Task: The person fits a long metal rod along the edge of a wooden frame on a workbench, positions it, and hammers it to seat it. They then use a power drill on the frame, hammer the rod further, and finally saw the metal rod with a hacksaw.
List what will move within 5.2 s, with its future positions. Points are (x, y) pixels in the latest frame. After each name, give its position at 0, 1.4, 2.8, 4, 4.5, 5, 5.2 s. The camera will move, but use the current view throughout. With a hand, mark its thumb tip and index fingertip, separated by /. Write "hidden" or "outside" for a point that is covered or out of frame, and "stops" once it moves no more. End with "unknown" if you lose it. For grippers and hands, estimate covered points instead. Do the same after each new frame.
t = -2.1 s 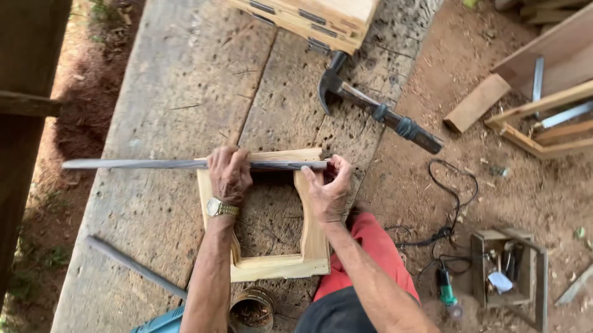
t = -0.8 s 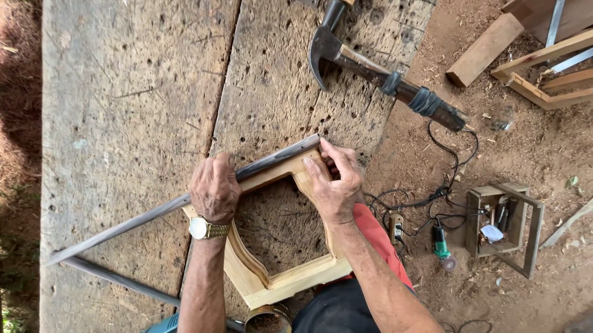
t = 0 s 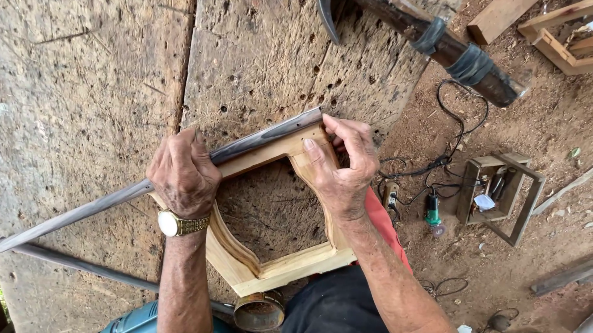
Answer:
light wooden frame: (269, 213) (258, 199) (265, 191) (264, 195) (266, 195) (263, 199) (261, 201)
long gray rod: (153, 185) (165, 179) (165, 171) (163, 178) stops
left hand: (196, 131)/(192, 135) (200, 132)/(193, 132) (279, 111)/(272, 110) (287, 119)/(276, 108) (270, 127)/(263, 110) (262, 128)/(262, 112) (269, 127)/(263, 117)
right hand: (306, 142)/(326, 117) (300, 103)/(315, 112) (301, 100)/(318, 105) (299, 100)/(315, 107) (299, 98)/(314, 107) (336, 87)/(352, 88) (399, 58)/(449, 21)

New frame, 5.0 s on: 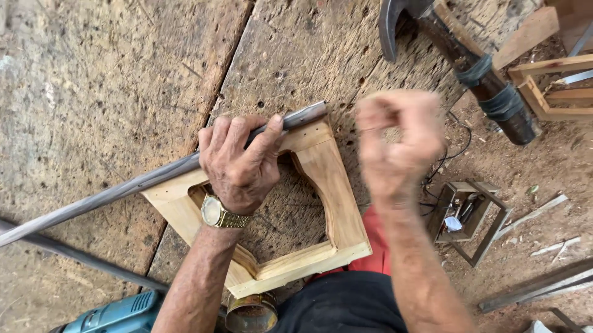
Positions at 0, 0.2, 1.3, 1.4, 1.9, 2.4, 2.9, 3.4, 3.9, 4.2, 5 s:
light wooden frame: (269, 211) (266, 213) (250, 234) (249, 237) (257, 230) (254, 239) (255, 234) (254, 232) (257, 231) (273, 230) (259, 232)
long gray rod: (162, 174) (161, 176) (132, 195) (131, 197) (149, 195) (136, 204) (143, 201) (142, 202) (147, 196) (158, 198) (129, 206)
claw hammer with wrapped handle: (461, 56) (461, 56) (471, 252) (395, 205) (365, 196) (362, 191) (353, 187) (357, 181) (374, 170) (364, 123) (359, 177)
left hand: (275, 132)/(280, 117) (283, 132)/(281, 121) (262, 152)/(269, 133) (260, 154)/(268, 134) (266, 156)/(271, 132) (265, 161)/(272, 141) (264, 156)/(272, 134) (261, 156)/(269, 134) (260, 153)/(269, 132) (267, 146)/(275, 134) (267, 147)/(269, 140)
right hand: (365, 101)/(377, 103) (424, 80)/(480, 51) (405, 295)/(409, 251) (376, 235)/(393, 193) (370, 228)/(376, 195) (364, 225)/(369, 184) (356, 222)/(359, 183) (362, 216)/(368, 176) (363, 205)/(388, 155) (332, 165)/(340, 128) (356, 211)/(370, 168)

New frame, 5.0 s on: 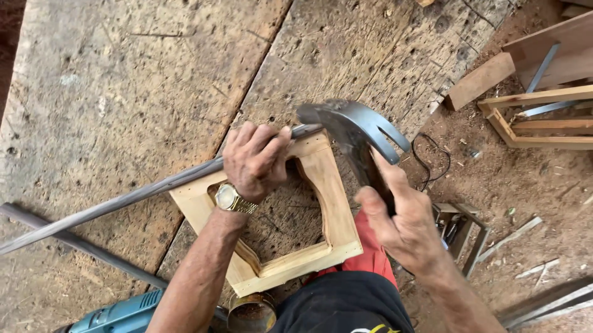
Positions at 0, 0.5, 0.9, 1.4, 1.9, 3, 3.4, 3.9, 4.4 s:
light wooden frame: (272, 215) (273, 216) (273, 214) (275, 221) (271, 215) (271, 214) (284, 212) (299, 192) (293, 167)
long gray rod: (159, 187) (150, 187) (147, 186) (152, 194) (146, 192) (142, 195) (151, 236) (171, 282) (171, 282)
claw hammer with wrapped handle: (363, 157) (345, 156) (345, 153) (364, 180) (382, 184) (356, 175) (393, 122) (373, 169) (373, 169)
left hand: (285, 141)/(288, 133) (286, 143)/(290, 132) (285, 147)/(291, 133) (283, 151)/(286, 135) (283, 142)/(287, 129) (281, 148)/(288, 134) (279, 174)/(269, 154) (285, 326)/(282, 313) (275, 309)/(272, 305)
right hand: (360, 193)/(372, 157) (368, 197)/(364, 159) (369, 197)/(366, 160) (372, 207)/(369, 175) (380, 213)/(382, 185) (362, 198)/(363, 177) (385, 145)/(406, 111) (304, 291)/(291, 268) (321, 262)/(305, 249)

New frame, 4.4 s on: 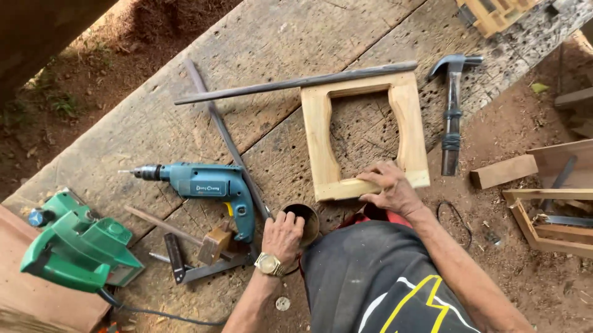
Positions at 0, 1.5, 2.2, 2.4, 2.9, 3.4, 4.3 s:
light wooden frame: (364, 135) (366, 137) (359, 139) (359, 142) (375, 152) (375, 152) (382, 151)
long gray rod: (296, 82) (296, 82) (296, 82) (296, 82) (296, 82) (319, 50) (317, 38)
claw hammer with wrapped handle: (453, 107) (453, 107) (453, 107) (453, 107) (453, 107) (464, 99) (371, 93)
left hand: (295, 234)/(295, 228) (284, 229)/(281, 228) (284, 238)/(286, 237) (282, 223)/(278, 219) (301, 114)/(299, 108) (318, 72)/(318, 67) (322, 75)/(321, 49)
right hand: (361, 203)/(356, 179) (359, 205)/(357, 180) (360, 203)/(358, 177) (365, 205)/(362, 181) (371, 190)/(369, 167) (451, 118)/(476, 108) (361, 120)/(373, 102)

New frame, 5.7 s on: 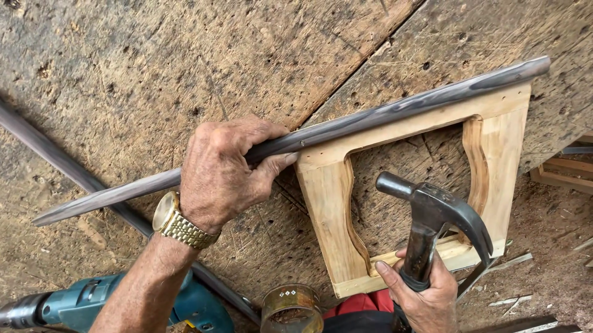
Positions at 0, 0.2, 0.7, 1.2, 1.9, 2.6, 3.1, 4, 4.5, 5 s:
light wooden frame: (412, 190) (415, 190) (413, 190) (405, 194) (398, 194) (410, 146) (415, 139) (421, 139) (450, 129) (430, 107)
long gray rod: (292, 142) (294, 139) (306, 134) (318, 125) (341, 86) (384, 69) (408, 53) (413, 61) (362, 110) (257, 151)
claw hammer with wrapped handle: (424, 236) (424, 235) (422, 236) (416, 235) (431, 243) (568, 186) (557, 155) (532, 163) (560, 199) (419, 226)
left hand: (292, 161)/(290, 132) (291, 160)/(289, 131) (293, 159)/(290, 130) (294, 156)/(290, 129) (299, 154)/(289, 116) (296, 128)/(288, 100) (313, 120)/(302, 90) (310, 120)/(300, 95) (298, 137)/(295, 118) (284, 129)/(273, 117)
right hand: (381, 267)/(399, 255) (382, 268)/(399, 256) (381, 268)/(396, 258) (378, 268)/(392, 258) (397, 264)/(422, 247) (496, 194)/(537, 193) (493, 171)/(528, 165) (483, 182)/(485, 180) (488, 203)/(532, 200) (403, 246)/(409, 227)

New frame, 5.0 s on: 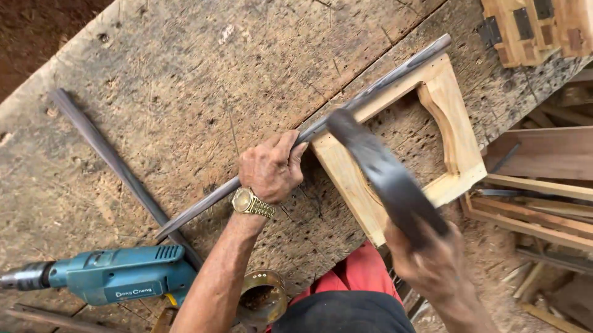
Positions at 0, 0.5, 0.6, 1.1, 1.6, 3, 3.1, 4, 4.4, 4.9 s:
light wooden frame: (397, 148) (392, 153) (391, 149) (393, 141) (400, 147) (403, 140) (403, 152) (402, 140) (408, 144) (399, 151)
long gray rod: (306, 136) (294, 145) (294, 143) (294, 138) (298, 137) (302, 134) (301, 144) (298, 129) (301, 124) (294, 140)
claw hammer with wrapped handle: (398, 194) (350, 169) (364, 171) (398, 183) (381, 186) (352, 171) (356, 176) (381, 173) (495, 155) (493, 96)
left hand: (304, 145)/(296, 138) (302, 146)/(294, 138) (302, 145)/(294, 137) (302, 145)/(293, 134) (302, 139)/(296, 132) (303, 146)/(302, 129) (304, 145)/(301, 127) (303, 137)/(300, 122) (303, 144)/(289, 125) (392, 196)/(340, 195)
right hand: (390, 223)/(392, 204) (364, 204)/(359, 168) (377, 212)/(374, 174) (400, 234)/(408, 195) (383, 225)/(384, 190) (366, 209)/(364, 175) (367, 213)/(368, 176) (377, 203)/(392, 168) (482, 179)/(512, 165) (480, 127)/(504, 107)

